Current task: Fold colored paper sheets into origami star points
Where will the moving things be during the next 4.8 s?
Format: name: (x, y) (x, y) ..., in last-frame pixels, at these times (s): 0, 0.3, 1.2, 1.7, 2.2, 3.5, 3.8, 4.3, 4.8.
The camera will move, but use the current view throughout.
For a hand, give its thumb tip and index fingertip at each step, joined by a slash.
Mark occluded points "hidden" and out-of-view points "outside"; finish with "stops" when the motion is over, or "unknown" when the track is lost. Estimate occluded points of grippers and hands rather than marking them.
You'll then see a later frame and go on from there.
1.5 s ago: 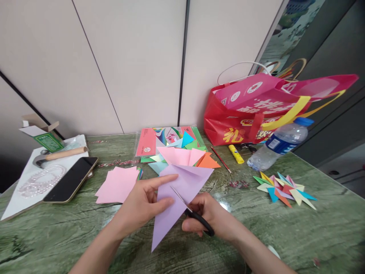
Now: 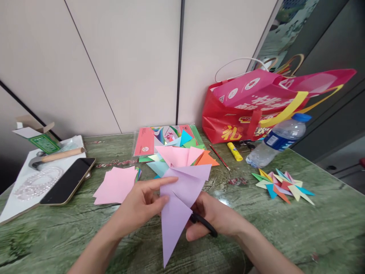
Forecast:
left hand: (170, 197)/(176, 179) (171, 199)/(176, 180) (171, 203)/(176, 179) (170, 202)/(176, 180) (170, 204)/(178, 182) (171, 208)/(181, 183) (174, 207)/(182, 181) (174, 209)/(182, 183) (176, 211)/(182, 184)
right hand: (189, 246)/(176, 216) (190, 242)/(174, 214) (185, 239)/(170, 208) (184, 239)/(176, 217) (182, 240)/(169, 194) (187, 239)/(184, 221) stops

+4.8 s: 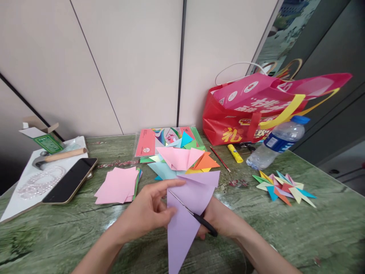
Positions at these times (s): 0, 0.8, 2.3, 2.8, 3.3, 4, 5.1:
black-handled scissors: (197, 216) (196, 216) (214, 177) (202, 185) (198, 171) (181, 180) (179, 176)
purple folded paper: (188, 200) (189, 200) (190, 179) (184, 199) (166, 177) (163, 170) (154, 167)
left hand: (177, 210)/(183, 184) (178, 212)/(185, 186) (182, 216)/(188, 194) (179, 200)/(180, 195) (166, 182)/(167, 175) (163, 175)/(162, 170) (161, 176)/(160, 169)
right hand: (189, 237)/(184, 220) (190, 236)/(183, 218) (201, 178)/(204, 171) (187, 190)/(190, 177) (177, 169)/(184, 158) (168, 180)/(176, 173) (168, 176)/(174, 170)

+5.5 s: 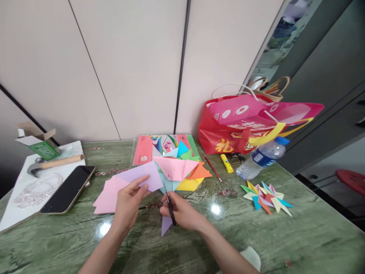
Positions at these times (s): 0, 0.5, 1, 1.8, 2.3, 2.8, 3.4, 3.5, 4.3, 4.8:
black-handled scissors: (169, 205) (176, 197) (168, 217) (167, 218) (167, 216) stops
purple folded paper: (143, 177) (145, 161) (144, 174) (143, 174) (147, 175) (151, 176) stops
left hand: (152, 185)/(149, 176) (156, 171)/(152, 162) (154, 185)/(148, 173) (153, 184)/(146, 171) (155, 185)/(150, 172) (160, 189)/(155, 174) stops
right hand: (160, 212)/(164, 205) (165, 197)/(168, 193) (156, 243)/(159, 218) (156, 244)/(157, 220) (157, 234)/(158, 217) (160, 229)/(159, 216) (159, 228)/(159, 215) (159, 228)/(159, 215) (157, 234)/(160, 216) (156, 233)/(160, 218)

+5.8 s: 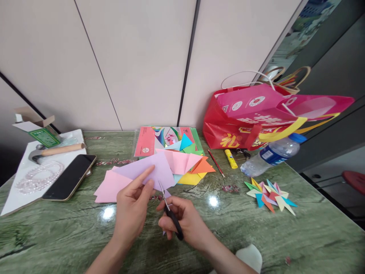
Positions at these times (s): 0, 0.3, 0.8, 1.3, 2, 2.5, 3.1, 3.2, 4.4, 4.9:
purple folded paper: (152, 170) (155, 174) (156, 174) (155, 174) (157, 175) (157, 175) (158, 176) (158, 176) (157, 175) (159, 182)
left hand: (155, 181)/(151, 167) (157, 183)/(155, 169) (158, 184)/(156, 169) (158, 184)/(156, 170) (159, 184)/(158, 170) (159, 184)/(157, 170) (160, 185)/(159, 171) (161, 187)/(160, 171) (155, 182)/(153, 168) (164, 189)/(162, 172)
right hand: (157, 224)/(159, 213) (156, 230)/(158, 209) (156, 228)/(160, 210) (157, 220)/(161, 212) (156, 226)/(160, 210) (156, 225)/(161, 211) (155, 227)/(161, 209) (156, 227)/(161, 209) (158, 216)/(163, 212) (158, 223)/(161, 206)

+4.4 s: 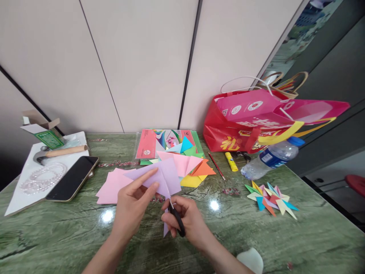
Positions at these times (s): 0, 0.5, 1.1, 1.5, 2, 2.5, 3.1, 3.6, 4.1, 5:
purple folded paper: (159, 177) (161, 183) (161, 183) (161, 183) (161, 183) (161, 184) (150, 177) (157, 183) (161, 187) (164, 190)
left hand: (157, 184)/(154, 169) (166, 190)/(164, 173) (166, 191)/(164, 173) (165, 192)/(163, 174) (165, 192)/(163, 174) (166, 193)/(163, 175) (155, 183)/(149, 166) (159, 188)/(157, 170) (165, 195)/(163, 174) (169, 198)/(169, 176)
right hand: (160, 217)/(164, 213) (160, 223)/(162, 207) (160, 222)/(163, 208) (161, 218)/(163, 209) (161, 217)/(163, 210) (163, 216)/(164, 213) (159, 229)/(166, 213) (161, 226)/(157, 195) (161, 223)/(163, 202) (161, 221)/(164, 205)

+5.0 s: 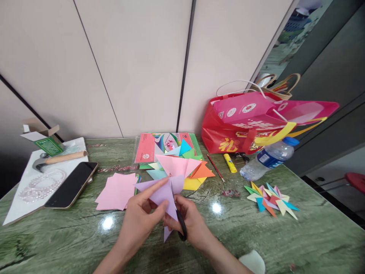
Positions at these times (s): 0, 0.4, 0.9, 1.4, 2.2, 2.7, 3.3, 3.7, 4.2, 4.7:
black-handled scissors: (179, 215) (179, 215) (179, 215) (178, 214) (179, 213) (180, 218) (205, 190) (196, 185) (197, 180) (203, 180)
purple folded paper: (163, 193) (163, 194) (163, 194) (163, 193) (164, 193) (167, 199) (163, 202) (165, 199) (169, 196) (169, 196)
left hand: (168, 201)/(167, 180) (168, 201)/(168, 180) (169, 201)/(166, 179) (170, 202)/(168, 180) (171, 203)/(169, 180) (177, 208)/(176, 183) (168, 213)/(175, 199) (160, 198)/(166, 192) (173, 232)/(181, 219) (175, 223)/(175, 223)
right hand: (160, 225)/(163, 209) (160, 224)/(167, 212) (161, 222)/(167, 213) (161, 220)/(168, 213) (160, 219)/(168, 211) (164, 212)/(168, 203) (198, 181)/(201, 174) (190, 179)/(194, 173) (188, 177)/(196, 173) (195, 174)/(201, 172)

